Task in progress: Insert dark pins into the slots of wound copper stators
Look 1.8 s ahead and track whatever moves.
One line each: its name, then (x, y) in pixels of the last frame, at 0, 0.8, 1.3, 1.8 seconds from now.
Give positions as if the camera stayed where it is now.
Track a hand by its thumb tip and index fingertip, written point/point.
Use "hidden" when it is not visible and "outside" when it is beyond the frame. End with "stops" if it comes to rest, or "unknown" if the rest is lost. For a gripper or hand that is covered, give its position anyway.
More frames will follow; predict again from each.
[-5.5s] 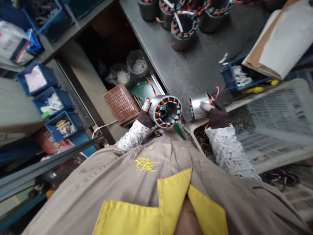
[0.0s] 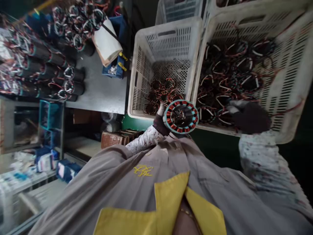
steel-cased copper stator with teal rim: (180, 117) (203, 105) hidden hidden
left hand: (165, 99)/(180, 103) (196, 90)/(203, 99) unknown

